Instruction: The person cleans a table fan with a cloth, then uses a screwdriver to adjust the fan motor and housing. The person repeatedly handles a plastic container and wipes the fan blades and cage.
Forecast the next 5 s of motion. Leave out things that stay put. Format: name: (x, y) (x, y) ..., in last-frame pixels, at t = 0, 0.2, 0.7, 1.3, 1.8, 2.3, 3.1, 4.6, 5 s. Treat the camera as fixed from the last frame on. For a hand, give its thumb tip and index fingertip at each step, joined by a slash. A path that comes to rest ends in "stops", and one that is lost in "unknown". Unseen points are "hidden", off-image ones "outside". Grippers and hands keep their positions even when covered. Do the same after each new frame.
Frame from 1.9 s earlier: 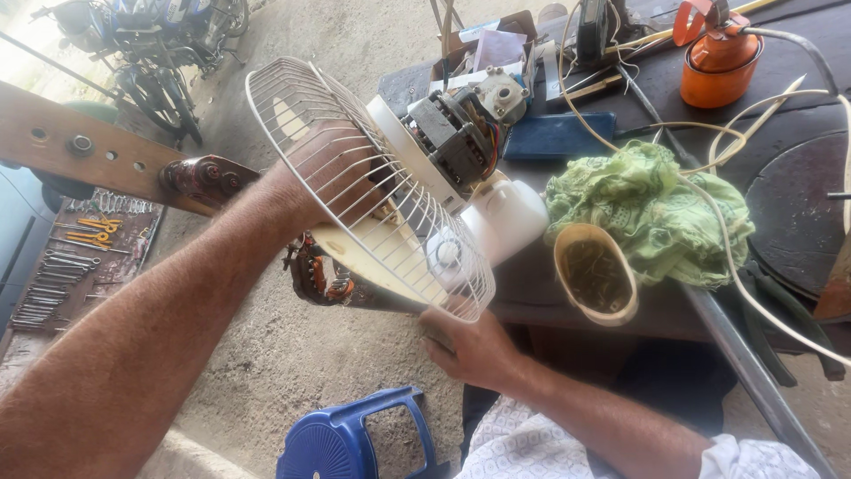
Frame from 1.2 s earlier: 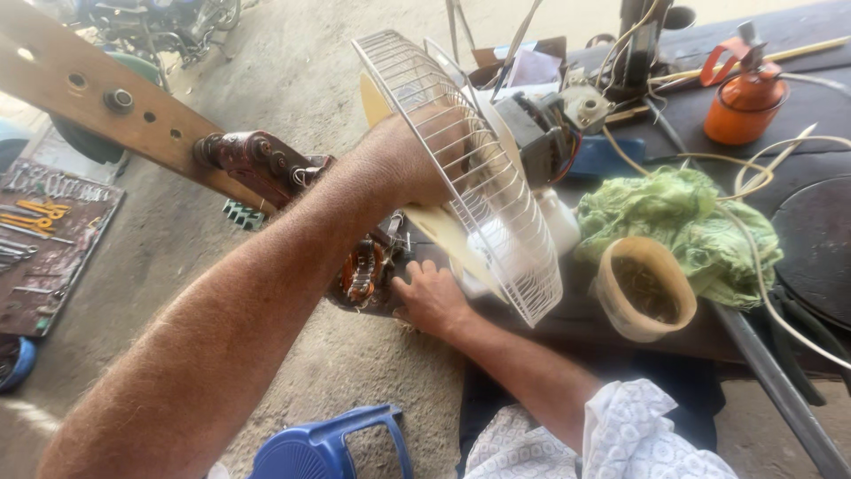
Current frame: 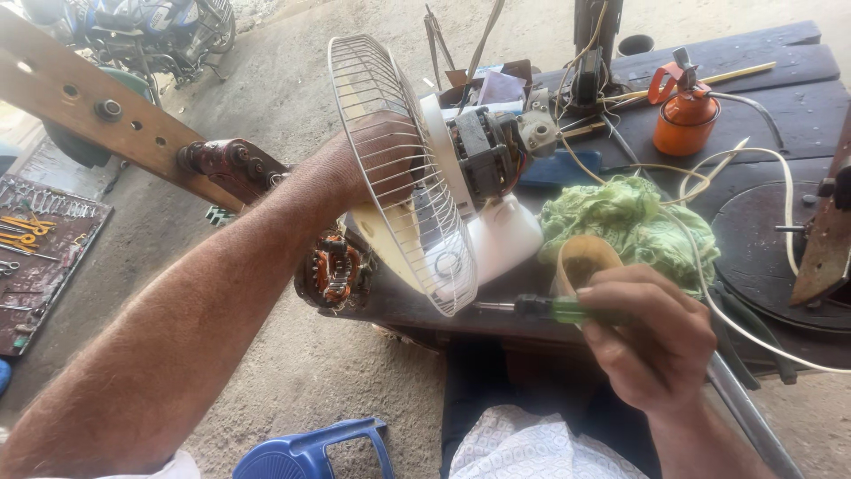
white table fan: (445, 180) (447, 179) (446, 179) (437, 171) (438, 167) (427, 173) stops
green-handled screwdriver: (552, 309) (546, 309) (539, 308) (579, 275) (561, 228) (579, 180) (482, 107) stops
left hand: (404, 181)/(400, 174) (408, 175)/(413, 165) (410, 170)/(406, 160) (388, 162)/(382, 156) (380, 162)/(378, 153) (400, 166)/(398, 156) (399, 158)/(395, 144) (401, 165)/(403, 147) (403, 162)/(404, 147)
right hand: (599, 320)/(589, 297) (583, 319)/(571, 296) (574, 316)/(563, 297) (611, 290)/(615, 268) (588, 252)/(602, 217) (601, 173)/(611, 162) (458, 127)/(471, 78) (461, 126)/(485, 100) (460, 125)/(480, 91)

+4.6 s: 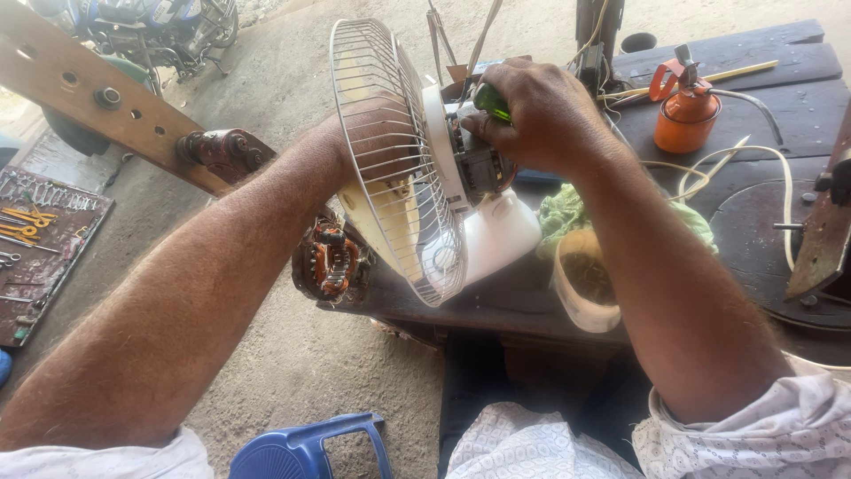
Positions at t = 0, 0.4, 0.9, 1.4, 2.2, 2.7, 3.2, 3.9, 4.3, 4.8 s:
white table fan: (436, 169) (432, 165) (434, 162) (435, 164) (435, 163) (437, 163) (436, 166) (380, 177) (391, 269) (391, 269)
green-handled screwdriver: (489, 101) (487, 100) (489, 96) (487, 97) (486, 95) (488, 94) (492, 95) (547, 133) (330, 212) (286, 190)
left hand: (405, 162)/(407, 145) (407, 159)/(408, 145) (402, 160)/(401, 147) (410, 153)/(407, 142) (405, 164)/(405, 145) (408, 151)/(414, 136) (388, 154)/(402, 142) (292, 185)/(313, 158) (318, 209)/(287, 166) (333, 192)/(328, 168)
right hand: (466, 120)/(488, 96) (464, 119)/(484, 88) (461, 117)/(485, 86) (458, 120)/(485, 90) (459, 117)/(483, 85) (459, 119)/(481, 83) (466, 114)/(482, 83) (536, 140)/(545, 109) (356, 223)/(328, 177) (259, 234)/(201, 165)

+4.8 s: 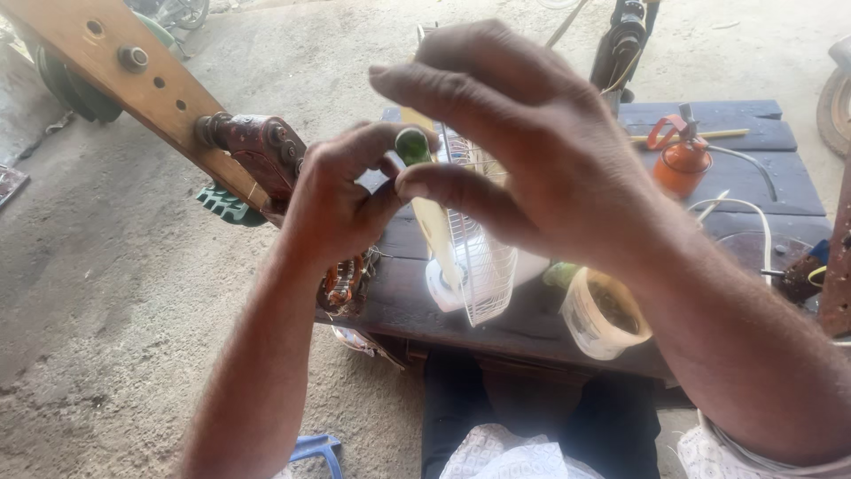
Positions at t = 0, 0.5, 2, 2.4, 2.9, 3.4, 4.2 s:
white table fan: (481, 239) (481, 239) (482, 184) (484, 178) (486, 175) stops
green-handled screwdriver: (412, 146) hidden (472, 141) (474, 144) (482, 147) stops
left hand: (430, 165)/(431, 141) (457, 176)/(455, 160) (464, 170)/(475, 153) (466, 173)/(475, 158) (467, 178)/(475, 161) (469, 173)/(479, 160) (475, 176)/(482, 161)
right hand: (406, 176)/(390, 93) (439, 153)/(432, 124) (499, 121)/(486, 119) (522, 151)/(506, 146) (523, 167)/(510, 146) (521, 175)/(507, 151) (523, 186)/(506, 155)

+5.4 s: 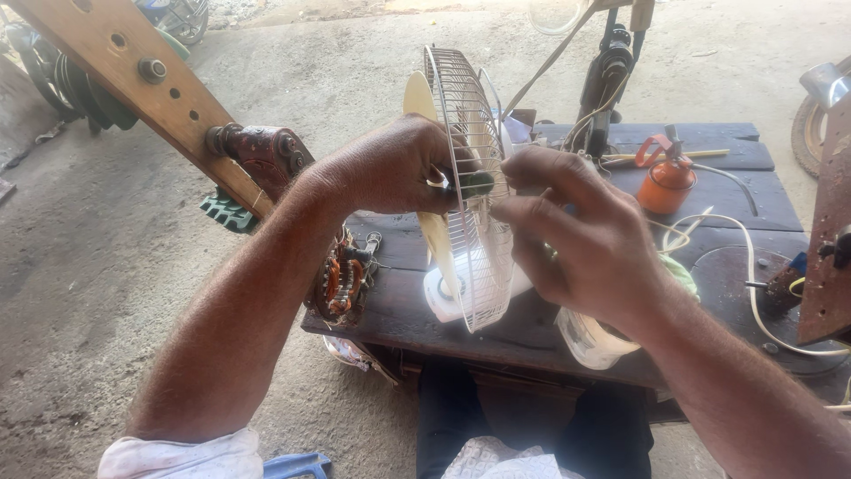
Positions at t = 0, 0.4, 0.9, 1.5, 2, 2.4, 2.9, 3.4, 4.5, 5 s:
white table fan: (484, 200) (483, 200) (482, 200) (483, 198) (482, 199) (480, 196) (464, 206) (437, 214) (499, 195) (522, 187)
green-handled screwdriver: (471, 184) (468, 189) (468, 195) (465, 193) (457, 194) (461, 194) hidden hidden hidden hidden
left hand: (465, 201)/(476, 187) (464, 209)/(475, 195) (452, 207)/(472, 194) (450, 210)/(475, 193) (449, 211)/(469, 200) (448, 213)/(470, 198) (442, 212)/(458, 206) (450, 209)/(479, 186) (483, 213)/(495, 182) (480, 206)/(488, 186)
right hand: (511, 218)/(500, 208) (518, 217)/(500, 198) (516, 222)/(498, 202) (514, 224)/(496, 204) (515, 221)/(496, 202) (515, 218)/(500, 210) (464, 265)/(461, 200) (466, 200)/(497, 188) (476, 200)/(511, 160) (488, 206)/(519, 151)

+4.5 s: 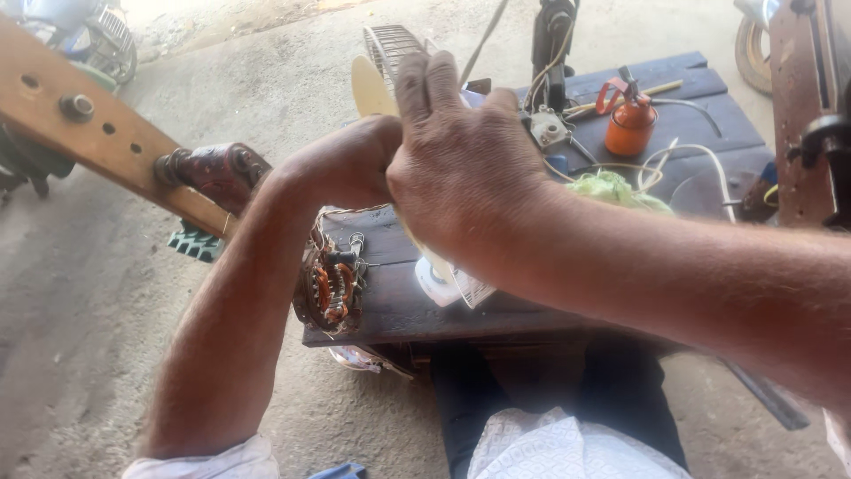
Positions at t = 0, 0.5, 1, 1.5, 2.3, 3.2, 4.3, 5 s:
white table fan: (445, 173) (462, 162) (464, 161) stops
left hand: (436, 195)/(442, 161) (433, 188)/(438, 167) (433, 189)/(440, 180) (436, 192)/(442, 171) (431, 193)/(439, 172) (431, 194)/(442, 155) (434, 194)/(445, 158) (432, 193)/(434, 171)
right hand: (420, 184)/(444, 136) (432, 186)/(449, 125) (441, 186)/(449, 123) (446, 195)/(450, 125) (443, 196)/(442, 131) (437, 205)/(445, 136) (440, 201)/(449, 121) (448, 192)/(460, 127)

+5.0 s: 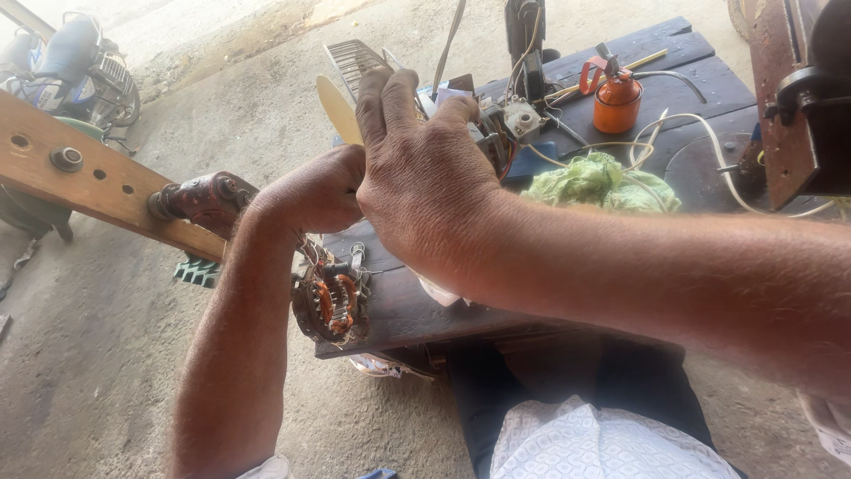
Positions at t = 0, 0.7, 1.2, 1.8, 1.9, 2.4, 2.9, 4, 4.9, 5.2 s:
white table fan: (431, 166) (423, 191) (407, 192) (383, 90) (385, 79) (383, 53) (383, 53) (416, 94) (414, 65) (421, 73)
green-handled screwdriver: hidden (367, 178) (324, 192) (338, 158) (332, 157) (392, 92) (397, 87) (419, 71) (384, 64) (376, 77)
left hand: (398, 206)/(399, 184) (377, 200)/(388, 177) (346, 212)/(344, 190) (372, 157)/(361, 126) (363, 158)/(353, 128) (397, 133)/(396, 88) (335, 108)/(291, 100) (369, 185)/(324, 144) (367, 160)/(375, 153) (400, 162)/(399, 141)
right hand: (407, 205)/(407, 141) (414, 207)/(357, 115) (453, 186)/(393, 127) (487, 139)/(462, 95) (489, 117)/(463, 73) (389, 96)/(377, 49) (409, 87)/(405, 58) (417, 90)/(424, 40) (388, 79)/(392, 20) (388, 71)/(396, 68)

